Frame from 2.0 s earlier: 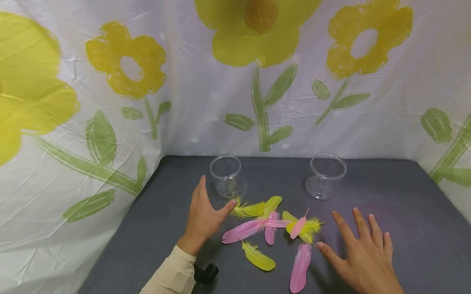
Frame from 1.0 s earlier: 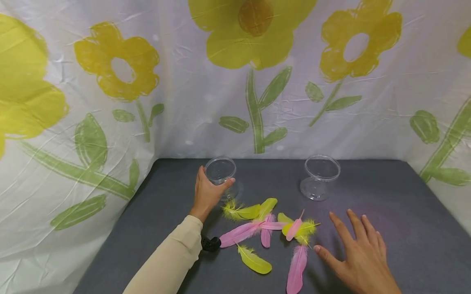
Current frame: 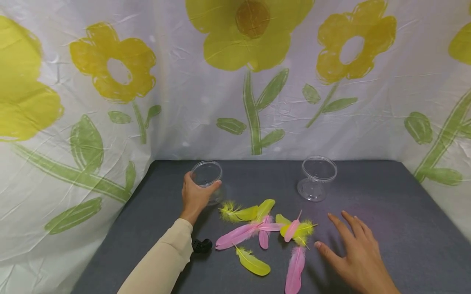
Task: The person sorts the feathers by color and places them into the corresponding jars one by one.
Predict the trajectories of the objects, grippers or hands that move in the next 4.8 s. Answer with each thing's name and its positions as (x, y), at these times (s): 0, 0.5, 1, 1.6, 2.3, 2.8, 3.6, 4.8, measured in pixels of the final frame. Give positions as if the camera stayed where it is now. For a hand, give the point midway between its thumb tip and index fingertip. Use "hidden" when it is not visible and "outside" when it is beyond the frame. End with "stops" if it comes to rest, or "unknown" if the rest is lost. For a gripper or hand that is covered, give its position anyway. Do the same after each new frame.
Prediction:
clear plastic jar: (208, 181) (195, 194) (193, 198) stops
slim pink feather: (292, 229) (292, 229) (292, 229) (292, 229) (292, 229) (293, 230) (280, 215) (285, 208)
left hand: (201, 175) (188, 187) (186, 192) stops
right hand: (316, 229) (321, 219) (320, 200) (303, 200) (295, 210) stops

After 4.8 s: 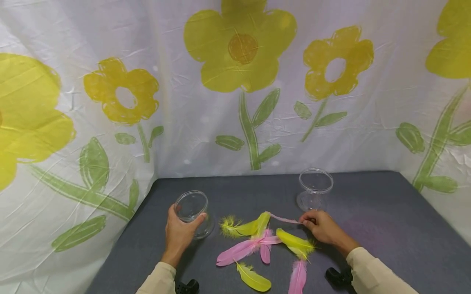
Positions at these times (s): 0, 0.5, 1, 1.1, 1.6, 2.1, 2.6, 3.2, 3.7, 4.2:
slim pink feather: (284, 220) (316, 276) stops
right hand: (297, 222) (297, 225) (299, 229) (300, 231) (304, 236) (304, 240) stops

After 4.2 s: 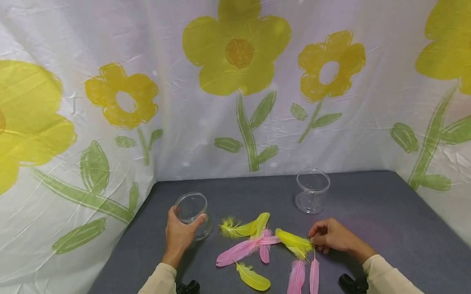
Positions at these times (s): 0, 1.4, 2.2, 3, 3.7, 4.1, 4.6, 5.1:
slim pink feather: (314, 275) (313, 276) (312, 277) (298, 263) (289, 222) (266, 203) (231, 188) (204, 193)
right hand: (305, 239) (311, 245) (309, 249) (315, 242) (311, 209) (288, 189) (251, 172) (219, 177)

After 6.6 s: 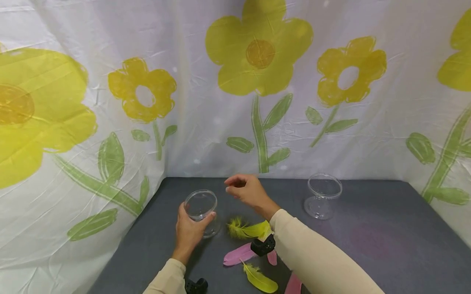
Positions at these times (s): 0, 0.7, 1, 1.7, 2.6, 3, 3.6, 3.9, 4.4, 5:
broad pink feather: (242, 253) (242, 253) (242, 253) (242, 253) (242, 253) (246, 252) (252, 240) (251, 227) (234, 199) (214, 192)
right hand: (221, 187) (274, 182) (283, 189) (278, 208) (266, 236) (263, 239) (265, 217) (263, 201) (250, 176) (228, 172)

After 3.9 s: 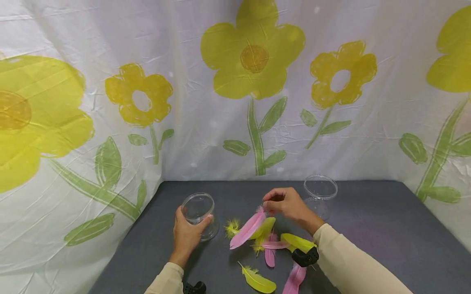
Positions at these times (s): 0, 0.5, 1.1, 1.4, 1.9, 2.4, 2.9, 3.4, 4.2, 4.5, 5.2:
broad pink feather: (248, 229) (230, 201) (211, 194) (203, 203) (202, 213) (200, 220) hidden hidden hidden hidden hidden
right hand: (259, 203) (246, 178) (224, 174) (216, 181) (207, 196) (205, 204) (221, 202) (256, 193) (302, 220) (303, 229) (300, 246)

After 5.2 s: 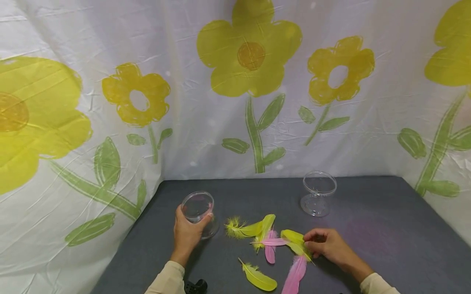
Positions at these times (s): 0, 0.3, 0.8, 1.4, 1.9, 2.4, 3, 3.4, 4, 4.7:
broad pink feather: (294, 276) (294, 276) (292, 273) (283, 239) (268, 216) (247, 198) (216, 194) (207, 201) (204, 211) (201, 218)
right hand: (299, 243) (298, 247) (300, 244) (298, 213) (284, 192) (264, 178) (231, 177) (217, 183) (208, 194) (214, 191)

